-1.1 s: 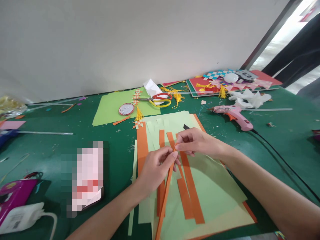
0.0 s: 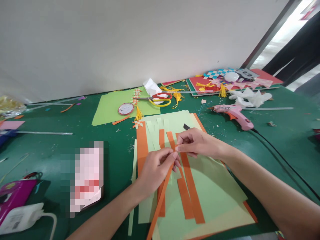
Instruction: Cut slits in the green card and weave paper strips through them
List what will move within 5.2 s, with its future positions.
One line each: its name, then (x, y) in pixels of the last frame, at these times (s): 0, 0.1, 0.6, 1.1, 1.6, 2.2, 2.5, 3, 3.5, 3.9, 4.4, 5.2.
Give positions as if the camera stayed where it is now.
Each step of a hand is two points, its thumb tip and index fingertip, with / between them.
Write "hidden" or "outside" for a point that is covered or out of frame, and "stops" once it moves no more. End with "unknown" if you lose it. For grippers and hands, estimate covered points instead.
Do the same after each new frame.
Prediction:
narrow folded orange paper strip: (163, 191) (162, 191) (163, 188) (162, 189) (160, 190) (162, 187) (174, 187) (186, 186) (189, 185) (189, 185) (189, 184) (185, 178)
left hand: (179, 152)/(181, 164) (179, 152)/(181, 165) (175, 151)/(179, 162) (177, 152)/(180, 164) (178, 152)/(178, 166) (174, 147)/(178, 156) (176, 148)/(178, 160) (174, 147)/(173, 156) (172, 146)/(172, 154) (171, 144)/(171, 154) (168, 143)/(169, 154) (170, 144)/(166, 155)
right hand: (174, 150)/(183, 154) (174, 149)/(184, 154) (178, 150)/(180, 153) (180, 152)/(182, 154) (179, 153)/(181, 153) (175, 144)/(177, 147) (176, 145)/(179, 148) (177, 150)/(179, 153) (175, 150)/(180, 152) (175, 152)/(182, 153) (174, 151)/(182, 152) (173, 151)/(179, 153)

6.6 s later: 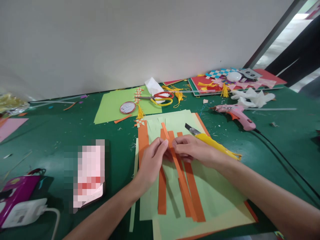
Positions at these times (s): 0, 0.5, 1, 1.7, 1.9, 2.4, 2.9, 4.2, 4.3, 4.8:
narrow folded orange paper strip: (177, 164) (175, 159) (171, 151) (163, 141) (165, 140) (155, 132) (155, 132) (188, 148) (182, 147) (173, 152)
left hand: (169, 140)/(168, 152) (170, 141)/(165, 153) (169, 141)/(167, 152) (170, 140)/(166, 153) (174, 143)/(168, 155) (169, 141)/(166, 153) (171, 141)/(168, 153) (193, 173)/(182, 186) (184, 156)/(174, 170) (180, 159)/(181, 155)
right hand: (176, 151)/(183, 151) (174, 151)/(180, 153) (174, 150)/(182, 152) (174, 150)/(182, 152) (174, 149)/(181, 152) (174, 149)/(182, 151) (175, 148)/(181, 151) (183, 123)/(188, 129) (181, 124)/(184, 131) (180, 141)/(175, 134)

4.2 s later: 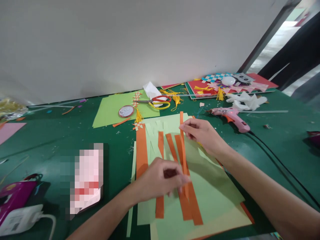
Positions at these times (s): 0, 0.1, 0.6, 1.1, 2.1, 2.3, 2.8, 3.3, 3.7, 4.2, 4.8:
narrow folded orange paper strip: (183, 151) (179, 150) (170, 155) stops
long orange paper strip: (187, 177) (187, 177) (187, 177) (184, 176) (176, 173) (177, 171) (169, 180) (162, 182) (161, 182) (160, 183) (160, 184)
left hand: (189, 175)/(179, 188) (180, 158)/(170, 172) (177, 162)/(179, 158) (177, 157)/(175, 150) (179, 158)/(183, 162) (180, 157)/(186, 164) (180, 156)/(178, 156) (180, 154)/(178, 158) (177, 151)/(177, 162) (177, 154)/(177, 165) (176, 152)/(178, 170)
right hand: (179, 126)/(184, 133) (177, 128)/(181, 134) (178, 143)/(173, 137) (175, 143)/(170, 117) (172, 142)/(164, 144) (176, 131)/(170, 134) (170, 139)/(166, 140) (168, 146)/(171, 152) (166, 145)/(167, 148) (166, 146)/(172, 154) (166, 150)/(175, 158)

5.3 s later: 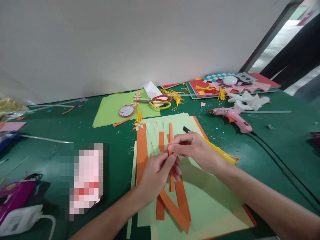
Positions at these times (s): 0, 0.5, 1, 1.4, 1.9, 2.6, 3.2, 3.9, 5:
long orange paper strip: (160, 187) (161, 186) (161, 187) (162, 185) (164, 179) (165, 175) (165, 167) (165, 166) (165, 163)

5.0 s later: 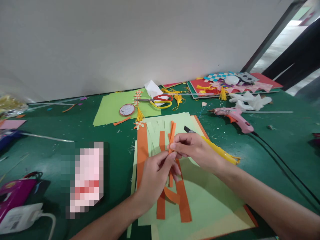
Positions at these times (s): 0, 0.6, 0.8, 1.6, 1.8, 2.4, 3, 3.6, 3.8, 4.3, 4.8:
long orange paper strip: (166, 163) (167, 162) (168, 162) (170, 154) (171, 154) (171, 152) (171, 149) (171, 146) (172, 145) (171, 141) (175, 138)
left hand: (176, 152)/(180, 164) (176, 154)/(179, 168) (177, 154)/(180, 169) (176, 153)/(179, 172) (176, 154)/(179, 170) (176, 154)/(179, 175) (176, 154)/(180, 173) stops

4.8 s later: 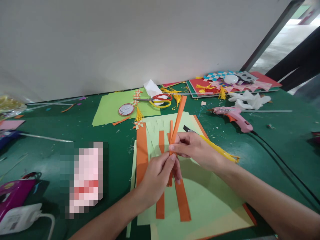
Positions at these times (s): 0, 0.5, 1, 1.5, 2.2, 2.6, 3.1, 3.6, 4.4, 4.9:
long orange paper strip: (174, 137) (170, 134) (173, 132) (171, 130) (176, 127) (173, 125) (173, 124) (186, 118) (180, 118) (183, 116)

